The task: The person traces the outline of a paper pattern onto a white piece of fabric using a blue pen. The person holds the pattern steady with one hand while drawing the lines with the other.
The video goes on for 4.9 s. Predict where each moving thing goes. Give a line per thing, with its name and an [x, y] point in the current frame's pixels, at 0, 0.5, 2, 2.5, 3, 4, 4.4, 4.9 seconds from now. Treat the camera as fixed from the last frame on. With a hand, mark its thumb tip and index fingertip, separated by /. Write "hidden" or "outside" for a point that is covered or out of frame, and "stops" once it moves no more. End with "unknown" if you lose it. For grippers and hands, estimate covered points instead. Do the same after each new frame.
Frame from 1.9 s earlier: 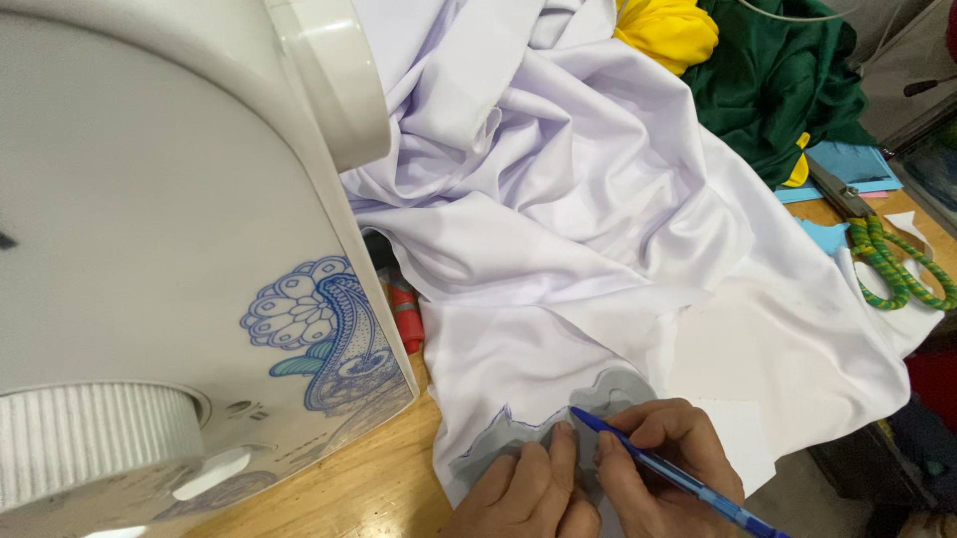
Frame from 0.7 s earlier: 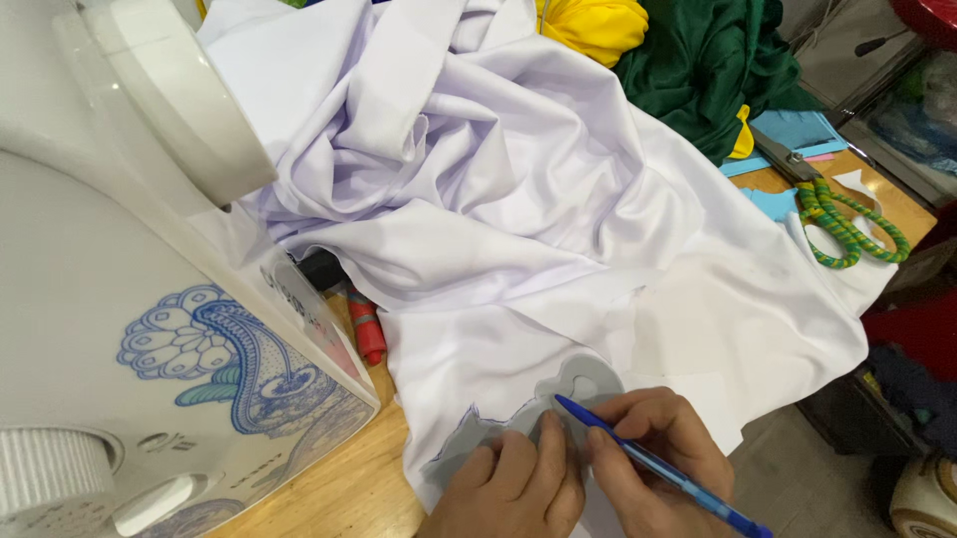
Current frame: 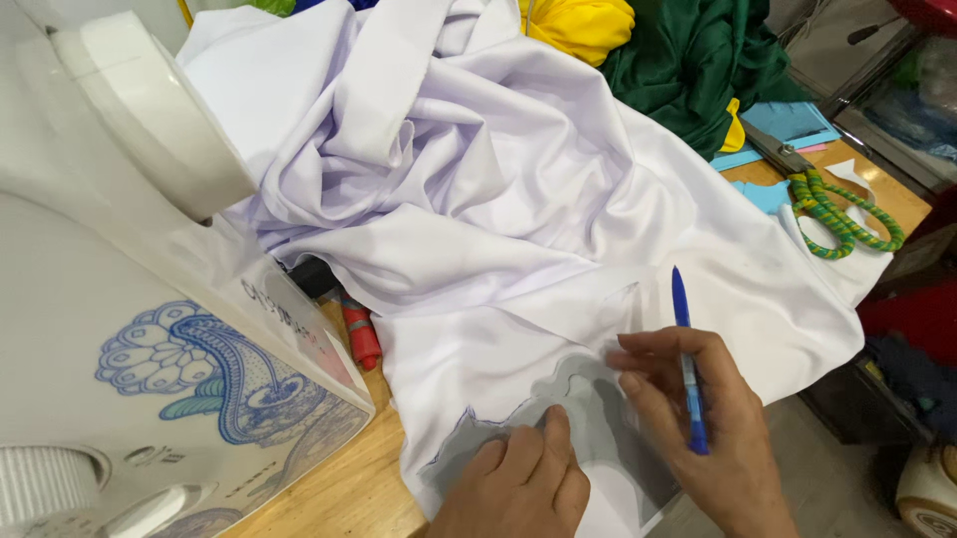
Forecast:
blue pen: [688, 362] [781, 433] [757, 456] [766, 469] [783, 481] [759, 471] [782, 483] [792, 500]
left hand: [554, 464]/[549, 475] [575, 459]/[587, 436] [607, 472]/[632, 433] [614, 471]/[638, 435] [620, 472]/[644, 440] [619, 472]/[644, 444] [623, 474]/[650, 459] [623, 478]/[656, 465]
right hand: [629, 383]/[638, 350] [701, 429]/[729, 420] [666, 441]/[697, 447] [675, 446]/[704, 454] [688, 453]/[717, 463] [672, 442]/[701, 461] [690, 457]/[717, 468] [696, 467]/[728, 486]

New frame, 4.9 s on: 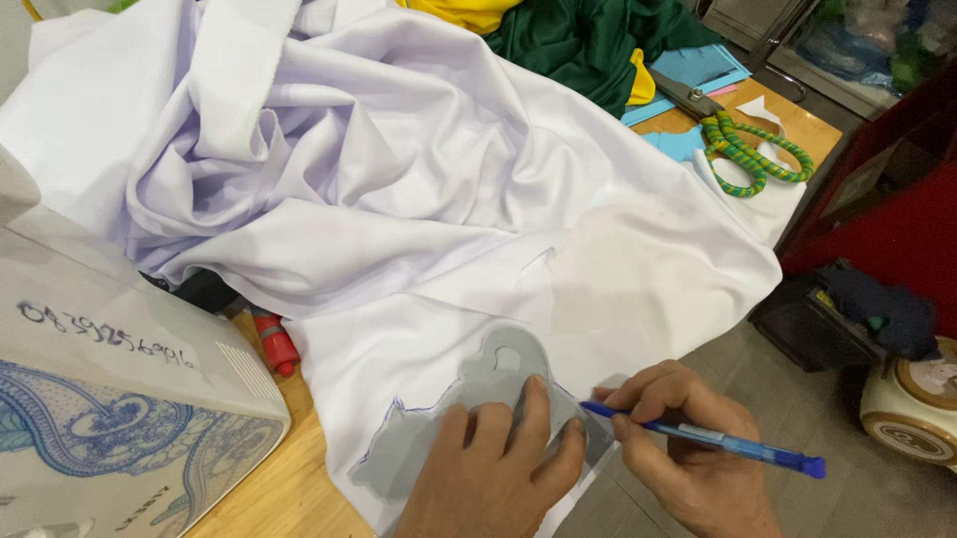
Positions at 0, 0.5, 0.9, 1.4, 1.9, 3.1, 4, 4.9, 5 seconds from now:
blue pen: [701, 435] [718, 449] [741, 462] [765, 455] [701, 461] [629, 460] [652, 450] [682, 469] [688, 473]
left hand: [544, 440]/[572, 423] [527, 454]/[573, 426] [529, 451]/[572, 425] [553, 434]/[575, 424] [463, 473]/[527, 378] [472, 482]/[512, 388] [478, 463]/[515, 414] [446, 449]/[534, 426] [455, 458]/[537, 430]
right hand: [615, 418]/[643, 431] [629, 428]/[656, 448] [653, 441]/[675, 463] [666, 437]/[692, 449] [609, 451]/[638, 448] [549, 451]/[578, 458] [571, 440]/[599, 452] [596, 451]/[626, 464] [602, 459]/[632, 471]

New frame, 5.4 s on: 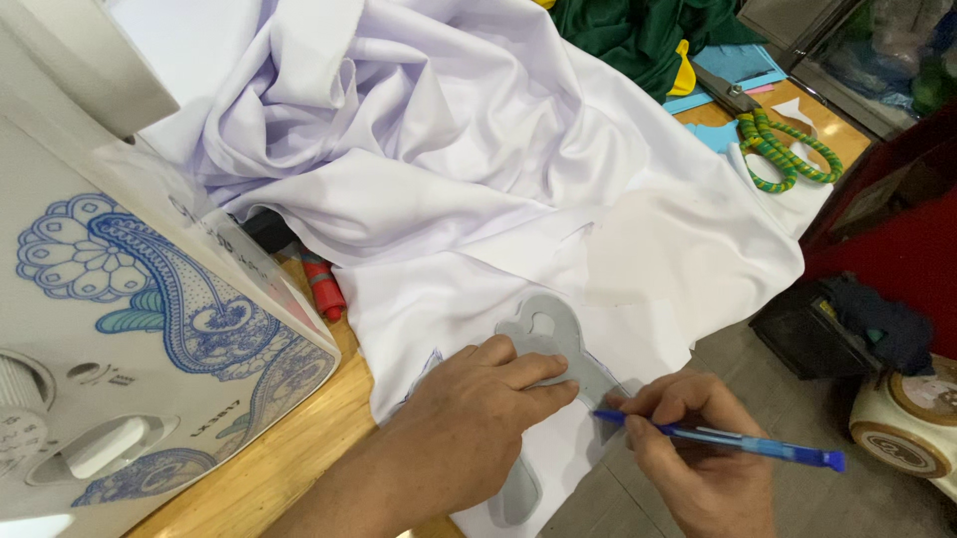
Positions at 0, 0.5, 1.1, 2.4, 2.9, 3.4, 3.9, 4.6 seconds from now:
blue pen: [716, 436] [721, 452] [724, 454] [628, 446] [628, 454] [624, 469] [631, 445] [626, 472]
left hand: [507, 415]/[573, 389] [504, 410]/[571, 386] [500, 436]/[566, 362] [496, 459]/[547, 340] [503, 457]/[548, 343] [490, 454]/[544, 339] [499, 459]/[548, 344] [486, 459]/[545, 345]
right hand: [631, 420]/[659, 433] [637, 432]/[661, 445] [639, 437]/[664, 452] [548, 442]/[572, 451] [550, 438]/[569, 451] [545, 452]/[569, 468] [552, 430]/[571, 443] [549, 461]/[566, 474]

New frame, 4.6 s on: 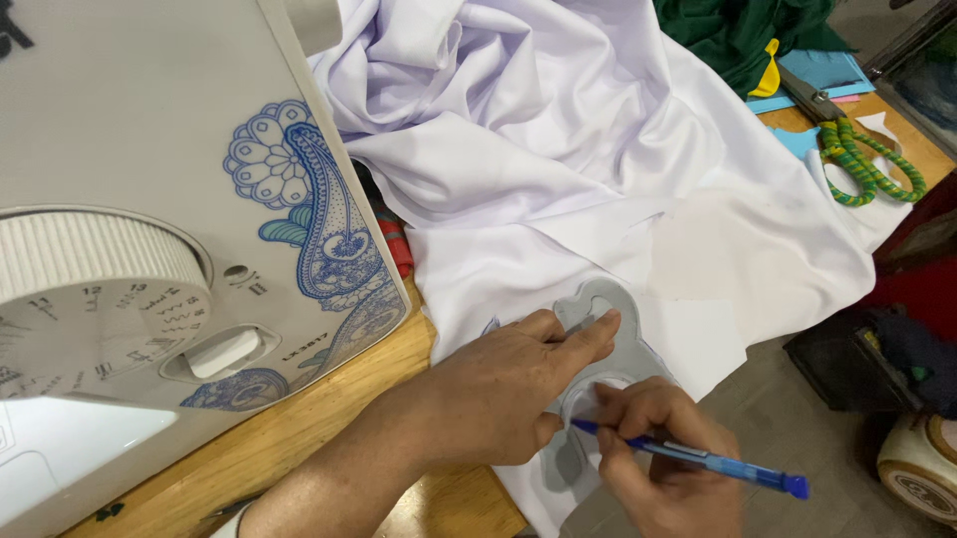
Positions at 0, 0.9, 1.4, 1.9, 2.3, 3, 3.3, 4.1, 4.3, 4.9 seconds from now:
blue pen: [688, 454] [683, 476] [687, 476] [697, 491] [701, 499] outside outside outside outside [718, 528]
left hand: [542, 426]/[612, 325] [552, 452]/[613, 320] [555, 458]/[612, 318] [550, 454]/[614, 320] [559, 458]/[612, 316] [569, 472]/[613, 318] [573, 477]/[615, 321] [564, 492]/[616, 325] stops
right hand: [606, 435]/[626, 449] [598, 442]/[621, 457] [603, 447]/[628, 463] [611, 465]/[638, 483] [615, 471]/[641, 492] [626, 502]/[644, 529] [621, 499]/[647, 532] [606, 514]/outside [627, 512]/[656, 537] [625, 493]/[654, 513]

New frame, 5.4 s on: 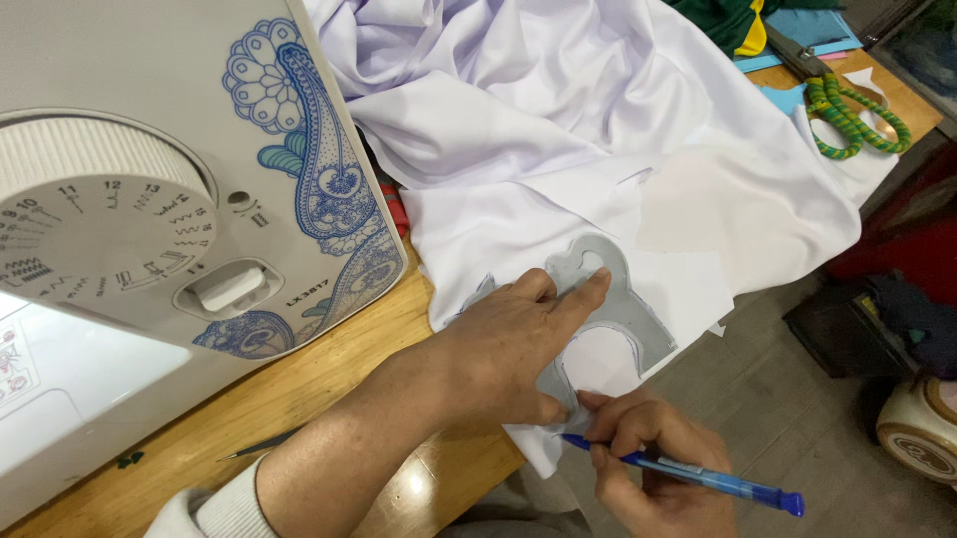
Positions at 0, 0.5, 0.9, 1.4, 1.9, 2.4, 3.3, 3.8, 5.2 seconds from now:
blue pen: [680, 469] [709, 451] [648, 456] [635, 458] [647, 472] [677, 468] [755, 369] [656, 357] [611, 359]
left hand: [557, 421]/[605, 270] [550, 395]/[604, 277] [537, 388]/[602, 274] [540, 390]/[601, 272] [544, 410]/[603, 275] [537, 413]/[600, 275] [529, 400]/[581, 323] [518, 351]/[591, 280] [503, 339]/[581, 262]
right hand: [592, 446]/[616, 467] [620, 422]/[645, 440] [564, 430]/[585, 441] [556, 425]/[576, 442] [563, 441]/[584, 469] [588, 450]/[613, 466] [686, 357]/[700, 353] [577, 377]/[590, 370] [538, 364]/[553, 368]

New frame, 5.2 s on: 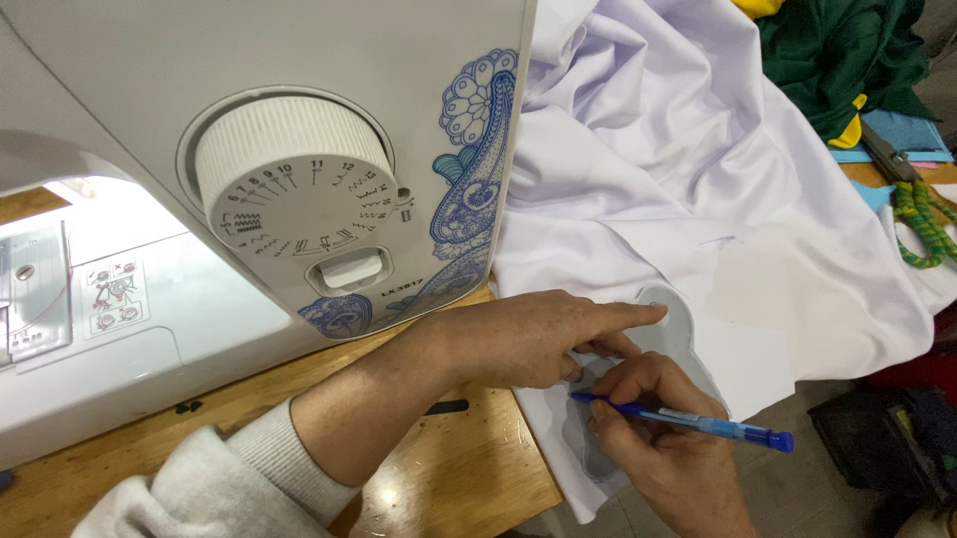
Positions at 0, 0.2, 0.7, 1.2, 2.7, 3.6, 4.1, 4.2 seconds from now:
blue pen: [680, 418] [693, 435] [691, 428] [708, 475] [692, 314] [661, 356] [660, 344] [653, 338]
left hand: [569, 373]/[665, 314] [566, 369]/[664, 315] [574, 376]/[665, 317] [570, 391]/[665, 317] [644, 435]/[639, 426] [681, 450]/[651, 387] [658, 448]/[654, 423] [664, 446]/[659, 421]
right hand: [601, 406]/[617, 413] [605, 419]/[625, 428] [605, 411]/[624, 420] [617, 462]/[645, 471] [635, 330]/[644, 322] [604, 386]/[607, 380] [599, 376]/[618, 370] [596, 371]/[609, 364]

